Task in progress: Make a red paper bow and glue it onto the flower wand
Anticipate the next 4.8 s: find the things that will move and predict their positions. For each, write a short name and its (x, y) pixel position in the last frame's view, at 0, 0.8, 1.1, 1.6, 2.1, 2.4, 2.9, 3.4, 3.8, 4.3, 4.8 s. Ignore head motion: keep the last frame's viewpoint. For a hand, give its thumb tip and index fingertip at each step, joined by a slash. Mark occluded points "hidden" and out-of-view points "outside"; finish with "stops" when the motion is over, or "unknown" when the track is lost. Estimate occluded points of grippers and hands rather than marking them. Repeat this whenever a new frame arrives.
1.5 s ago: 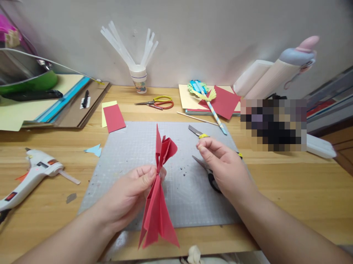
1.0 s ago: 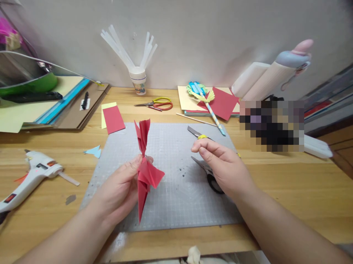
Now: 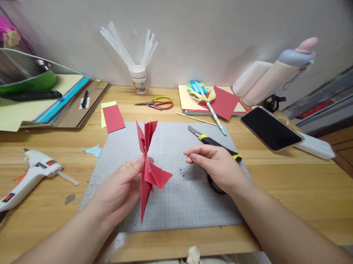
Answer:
red paper bow: (148, 165) (151, 166) (160, 171) (164, 170) (167, 177) (168, 177) (167, 177) (169, 180) (169, 178) (166, 176) (148, 168)
left hand: (152, 159)/(151, 163) (153, 160)/(156, 167) (159, 165)/(155, 174) (161, 171)/(163, 168) (168, 178)/(169, 176) (167, 178)/(168, 174) (168, 179)/(171, 174) (170, 180)/(172, 177) (169, 179)/(171, 176) (165, 173)/(167, 172) (148, 162)/(146, 167)
right hand: (188, 155)/(185, 153) (194, 150)/(199, 122) (185, 171)/(175, 165) (181, 182)/(176, 167) (184, 193)/(181, 178) (185, 193)/(185, 180) (183, 197)/(184, 183) (187, 195)/(187, 184) (186, 195)/(190, 187) (182, 189)/(187, 184) (210, 146)/(191, 159)

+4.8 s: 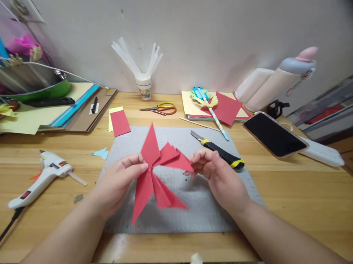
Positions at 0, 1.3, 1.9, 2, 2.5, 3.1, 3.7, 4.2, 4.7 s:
red paper bow: (153, 170) (173, 161) (182, 164) (182, 169) (184, 189) (174, 168) (182, 179) (187, 178) (186, 171)
left hand: (152, 164)/(150, 170) (162, 164)/(161, 160) (154, 167)/(154, 146) (152, 180)/(156, 157) (162, 220)/(167, 205) (152, 180)/(154, 179) (169, 227)/(178, 208) (181, 222)/(184, 209) (180, 187)/(169, 191)
right hand: (212, 150)/(193, 162) (191, 156)/(185, 158) (194, 152)/(193, 156) (192, 155)/(191, 160) (186, 166)/(187, 171) (200, 153)/(187, 149) (186, 175)/(172, 172) (185, 173)/(180, 174) (185, 170)/(181, 168)

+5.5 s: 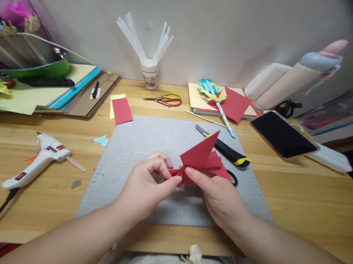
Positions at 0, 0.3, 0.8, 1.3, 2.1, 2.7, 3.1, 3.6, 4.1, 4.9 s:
red paper bow: (189, 166) (187, 166) (193, 162) (198, 160) (174, 145) (185, 163) (183, 166) (183, 166) (187, 162) (187, 163)
left hand: (179, 176)/(170, 185) (178, 175)/(170, 185) (186, 179)/(172, 156) (188, 174)/(188, 171) (157, 149)/(158, 156) (168, 162)/(168, 159) (168, 161)/(166, 161) (165, 157)/(166, 161) (167, 159)/(168, 159) (171, 164)/(169, 167)
right hand: (186, 168)/(181, 163) (185, 168)/(180, 162) (196, 157)/(187, 157) (198, 157)/(191, 154) (195, 163)/(190, 147) (190, 161)/(183, 158) (190, 165)/(182, 161) (190, 163)/(182, 161) (194, 159)/(187, 157) (195, 159)/(189, 156)

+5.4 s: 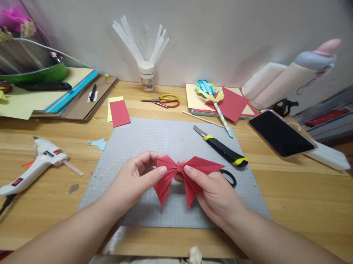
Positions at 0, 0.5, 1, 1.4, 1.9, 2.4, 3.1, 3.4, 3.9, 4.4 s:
red paper bow: (180, 169) (162, 169) (169, 199) (170, 199) (170, 199) (170, 181) (173, 181) (171, 177) (167, 169) (170, 171)
left hand: (170, 168)/(168, 165) (159, 157)/(160, 162) (171, 185)/(171, 197) (170, 185)/(166, 196) (170, 185)/(167, 194) (172, 176)/(166, 180) (174, 178)/(168, 183) (172, 174)/(165, 178) (167, 168)/(162, 175) (169, 169)/(164, 176)
right hand: (186, 165)/(178, 162) (197, 181)/(191, 147) (200, 202)/(184, 203) (209, 239)/(195, 230) (210, 231)/(192, 221) (181, 181)/(187, 184) (180, 179)/(185, 186) (180, 180)/(181, 157) (180, 170)/(171, 161) (181, 169)/(177, 169)

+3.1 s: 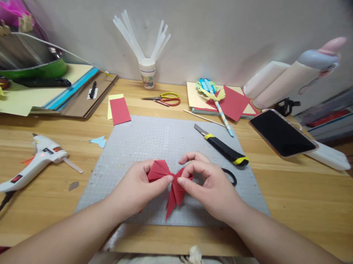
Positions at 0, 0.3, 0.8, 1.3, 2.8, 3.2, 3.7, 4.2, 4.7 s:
red paper bow: (173, 179) (171, 176) (168, 167) (170, 169) (168, 166) (176, 162) (174, 167) (169, 167) (170, 168)
left hand: (175, 176)/(169, 182) (172, 172)/(166, 177) (167, 166)/(162, 173) (170, 168)/(165, 174) (171, 162)/(166, 167) (164, 152)/(162, 160) (175, 164)/(170, 166) (170, 161)/(163, 168) (171, 163)/(167, 171)
right hand: (181, 178)/(185, 185) (180, 178)/(182, 155) (181, 168)/(172, 159) (181, 167)/(177, 167) (182, 165)/(175, 158) (186, 156)/(180, 162) (183, 161)/(178, 166) (181, 170)/(177, 158) (182, 172)/(174, 169)

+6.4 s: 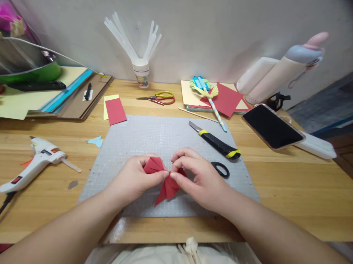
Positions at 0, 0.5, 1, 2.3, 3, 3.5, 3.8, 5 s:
red paper bow: (167, 176) (157, 157) (153, 155) (169, 181) (170, 182) (160, 166) (162, 167) (162, 168)
left hand: (170, 172)/(163, 175) (159, 152)/(155, 156) (153, 148)/(149, 149) (167, 187)/(174, 181) (160, 197)/(171, 185) (161, 162)/(155, 168) (164, 164)/(158, 170) (164, 161)/(160, 165)
right hand: (175, 174)/(174, 176) (170, 168)/(177, 164) (175, 161)/(176, 167) (194, 176)/(184, 177) (191, 180)/(188, 191) (177, 170)/(171, 160) (174, 166)/(168, 165) (177, 164)/(174, 167)

